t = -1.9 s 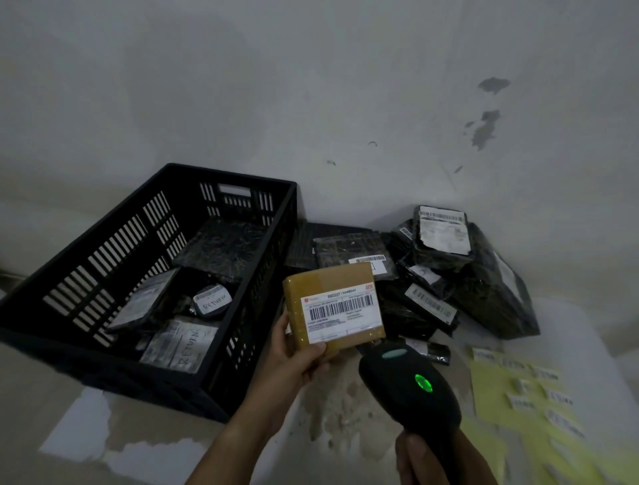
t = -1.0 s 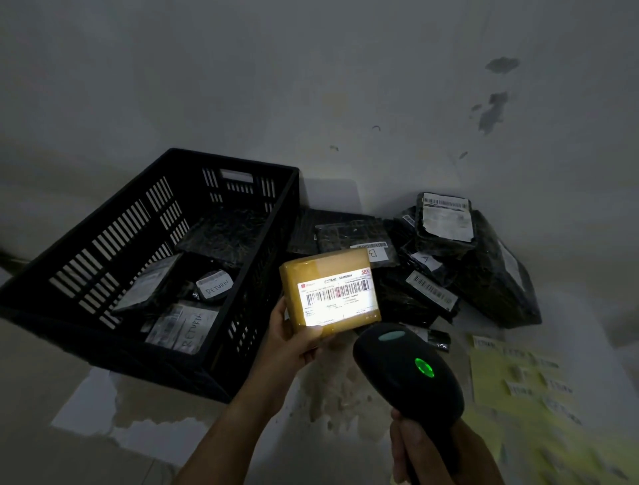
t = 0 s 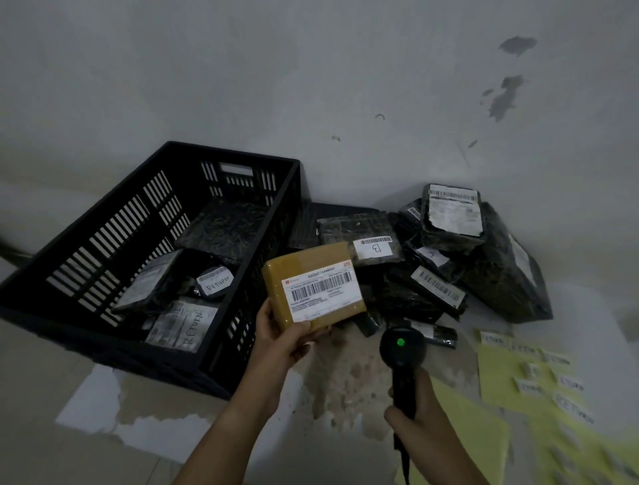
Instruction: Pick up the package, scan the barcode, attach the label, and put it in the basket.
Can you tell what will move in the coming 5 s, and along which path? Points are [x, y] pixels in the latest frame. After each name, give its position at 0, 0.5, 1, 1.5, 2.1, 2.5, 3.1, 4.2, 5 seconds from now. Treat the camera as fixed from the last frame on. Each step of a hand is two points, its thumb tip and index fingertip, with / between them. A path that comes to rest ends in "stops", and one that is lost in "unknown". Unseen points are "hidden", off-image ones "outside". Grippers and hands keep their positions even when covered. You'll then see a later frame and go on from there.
brown cardboard package: [315, 289] [287, 316] [309, 332] [412, 382] [471, 372] [473, 371] [470, 367] [425, 317] [414, 322]
black barcode scanner: [403, 365] [362, 366] [359, 377] [362, 389] stops
white RETURN label: [529, 387] [529, 387] [529, 387] [529, 387] [529, 387] [529, 387] [539, 385] [457, 336] [433, 345]
left hand: [307, 321]/[284, 291] [280, 349]/[263, 322] [299, 362]/[284, 336] [403, 412]/[381, 378] [464, 393]/[441, 362] [465, 393]/[446, 364] [462, 391]/[440, 360] [421, 352]/[388, 324] [401, 359]/[374, 323]
right hand: [384, 402]/[391, 369] [352, 403]/[369, 363] [359, 417]/[370, 375] [471, 479]/[477, 442] [547, 394]/[552, 382] [549, 392]/[547, 392] [555, 386]/[550, 386] [462, 338]/[486, 342] [440, 346]/[456, 350]

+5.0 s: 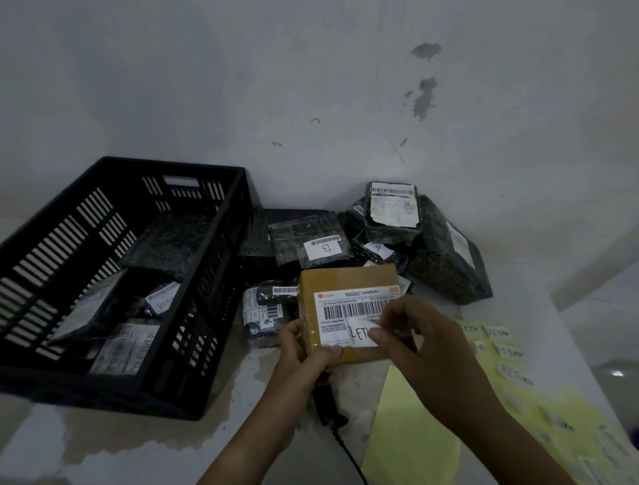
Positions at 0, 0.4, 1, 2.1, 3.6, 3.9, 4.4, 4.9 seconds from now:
brown cardboard package: [351, 313] [355, 313] [360, 306] [350, 303] [196, 267] [93, 269] [138, 324] [141, 332]
white RETURN label: [364, 332] [365, 331] [368, 324] [356, 324] [189, 281] [75, 278] [131, 325] [137, 337]
left hand: [337, 350]/[318, 320] [340, 350]/[322, 321] [341, 342]/[332, 312] [333, 312]/[320, 290] [29, 327]/[29, 306] [29, 338]/[39, 318] [28, 342]/[41, 314] [27, 344]/[44, 320]
right hand: [372, 332]/[384, 334] [371, 337]/[387, 329] [381, 315]/[394, 275] [374, 309]/[387, 270] [227, 266]/[234, 244] [113, 246]/[122, 229] [141, 302]/[159, 276] [149, 311]/[155, 300]

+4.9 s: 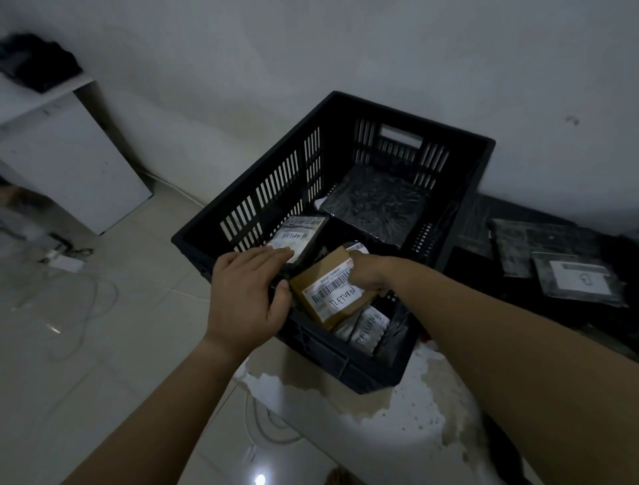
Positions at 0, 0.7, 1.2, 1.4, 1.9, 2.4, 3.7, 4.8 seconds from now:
brown cardboard package: [332, 287] [345, 286] stops
black barcode scanner: [504, 455] [504, 455] [504, 455] [504, 455] [504, 455] [504, 455] [506, 414] outside
small black package marked B: [579, 278] [579, 278] [579, 278] [579, 278] [565, 276] [606, 303] [501, 353] [507, 352]
left hand: [284, 280]/[288, 256] [300, 283]/[291, 262] [486, 274]/[479, 231] [489, 275]/[476, 234] [491, 279]/[478, 240] [500, 282]/[472, 253] [498, 381]/[489, 352] [464, 321]/[489, 331]
right hand: [349, 272]/[349, 259] [406, 298]/[400, 240] [606, 398]/[602, 343] [625, 351]/[627, 304] [568, 302]/[568, 241] [576, 334]/[612, 268] [493, 449]/[514, 408] outside

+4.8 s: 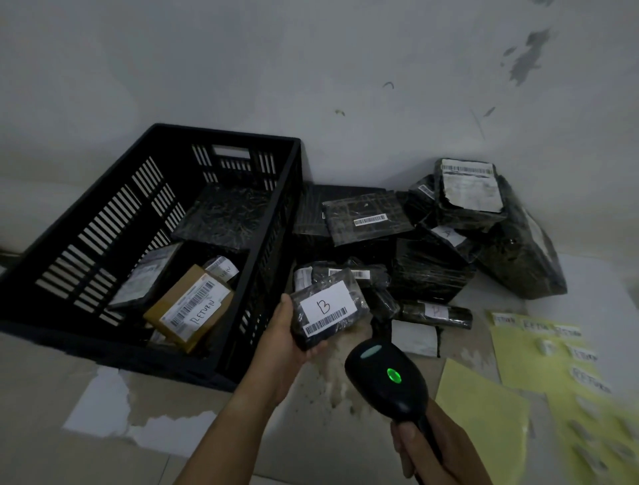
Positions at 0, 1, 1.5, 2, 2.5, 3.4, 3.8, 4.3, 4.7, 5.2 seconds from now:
black barcode scanner: [391, 385] [397, 376] [352, 375] [365, 407] [355, 377] stops
small black package marked B: [327, 307] [332, 305] [342, 323] [369, 351] [463, 377] [481, 352] [493, 354] [505, 369] [521, 372] [516, 363]
white RETURN label: [547, 347] [547, 347] [547, 347] [547, 347] [547, 347] [555, 344] [566, 358] [620, 379] [566, 364] [556, 359]
left hand: [285, 294]/[313, 295] [287, 290]/[321, 298] [319, 314]/[333, 312] [351, 348]/[355, 339] [444, 371]/[447, 365] [465, 348]/[462, 340] [476, 352]/[475, 346] [481, 364]/[482, 354] [493, 350]/[502, 346] [492, 340]/[497, 333]
right hand: [394, 417]/[382, 394] [392, 396]/[384, 376] [352, 405]/[363, 364] [364, 439]/[373, 373] [509, 446]/[510, 409] [558, 353]/[553, 353] [572, 366]/[563, 363] [617, 395]/[616, 380] [585, 377]/[563, 347] [582, 365]/[546, 338]

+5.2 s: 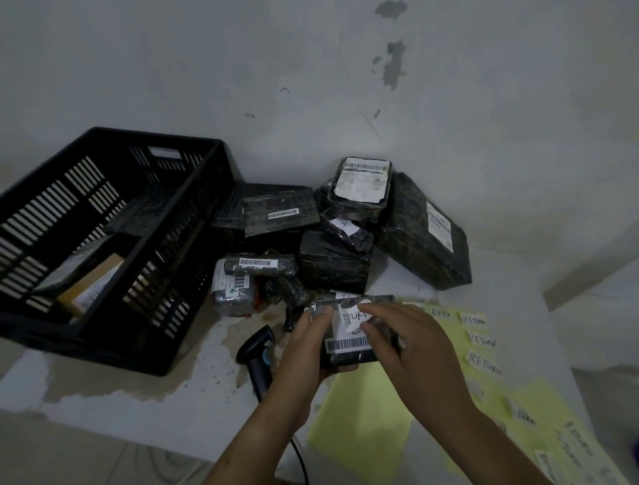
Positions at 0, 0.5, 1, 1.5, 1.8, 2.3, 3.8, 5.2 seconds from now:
small black package marked B: [349, 330] [351, 328] [357, 332] [364, 331] [364, 332] [363, 327] [72, 261] [98, 266]
white RETURN label: [353, 318] [353, 318] [356, 322] [360, 321] [361, 321] [359, 316] [79, 263] hidden
left hand: [327, 309]/[343, 305] [339, 312]/[347, 304] [343, 320]/[348, 313] [338, 314]/[347, 311] [333, 311]/[347, 311] [335, 305]/[344, 303] [30, 297]/[41, 274] [103, 263]/[116, 245]
right hand: [368, 321]/[359, 303] [366, 326]/[360, 310] [374, 330]/[370, 321] [375, 314]/[386, 285] [377, 314]/[388, 296] [378, 305]/[385, 293] [91, 239]/[76, 242] [142, 272]/[131, 252]

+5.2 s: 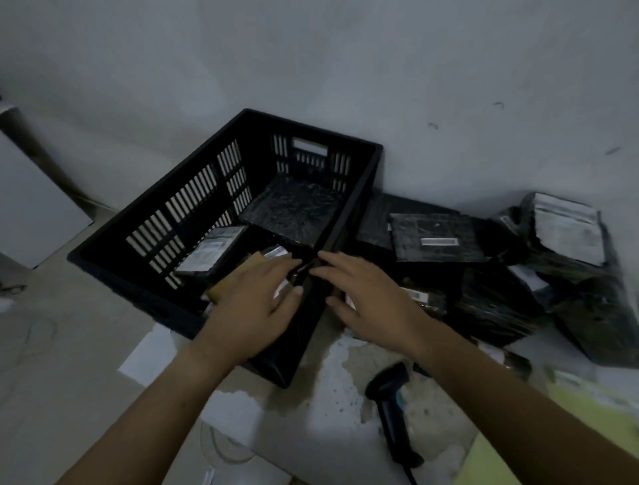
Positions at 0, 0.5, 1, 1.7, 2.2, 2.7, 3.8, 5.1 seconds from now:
black barcode scanner: [390, 406] [390, 406] [390, 406] [390, 406] [390, 406] [389, 398] [564, 425] [530, 403]
flat black wrapped package: [435, 238] [435, 238] [433, 244] [456, 319] [396, 316] [394, 309] [430, 298] [413, 292]
left hand: [300, 285]/[300, 259] [363, 235]/[363, 212] [365, 239]/[365, 215] [413, 274]/[401, 259] [374, 349]/[384, 366] [341, 320]/[367, 324] [401, 341]/[403, 318] [388, 327]/[393, 307]
right hand: [327, 298]/[313, 270] [428, 282]/[434, 262] [436, 257]/[438, 256] [497, 314]/[504, 288] [458, 360]/[452, 359] [379, 425]/[402, 385] outside/[512, 424] [504, 418]/[496, 405]

